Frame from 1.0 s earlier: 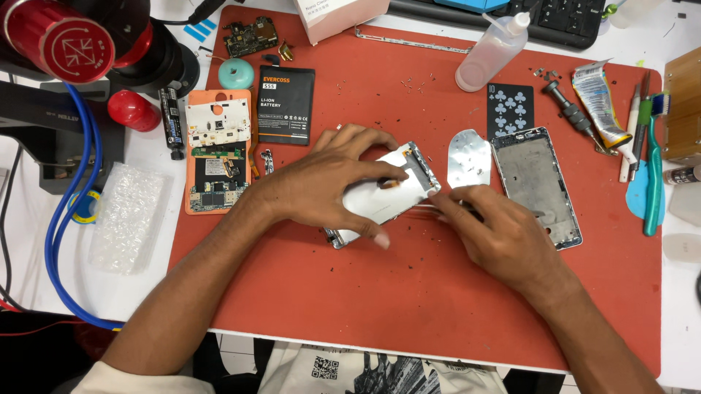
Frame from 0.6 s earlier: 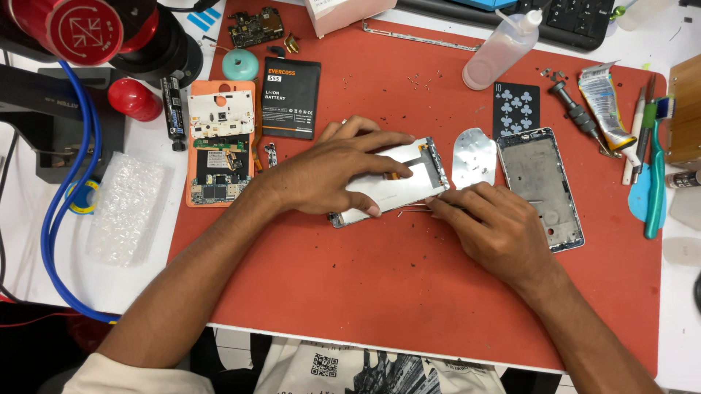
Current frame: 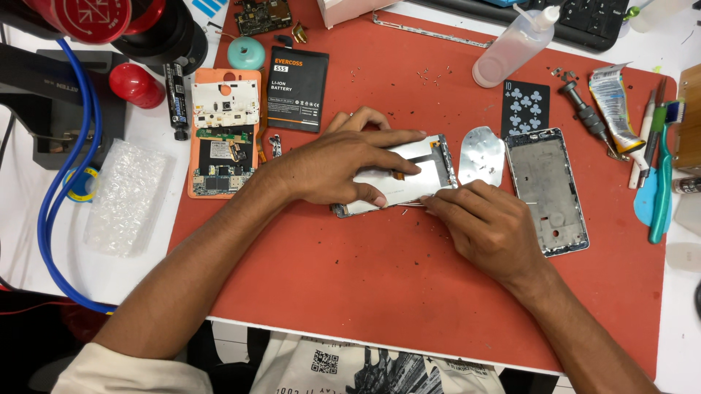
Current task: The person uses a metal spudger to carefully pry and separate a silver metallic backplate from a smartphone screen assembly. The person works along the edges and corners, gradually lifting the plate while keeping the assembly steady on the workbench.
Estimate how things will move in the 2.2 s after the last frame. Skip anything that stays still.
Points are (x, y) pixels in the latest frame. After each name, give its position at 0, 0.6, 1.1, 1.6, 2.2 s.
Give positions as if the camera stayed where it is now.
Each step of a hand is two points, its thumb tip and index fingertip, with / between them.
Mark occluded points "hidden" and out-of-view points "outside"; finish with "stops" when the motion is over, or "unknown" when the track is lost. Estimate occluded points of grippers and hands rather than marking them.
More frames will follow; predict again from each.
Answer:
thin metal spudger: (418, 205) (519, 196) (459, 198) (426, 204) (428, 203)
right hand: (431, 201)/(427, 207) (430, 198)/(423, 211) (429, 202)/(422, 202) (438, 204)/(437, 201) (442, 199)/(441, 210)

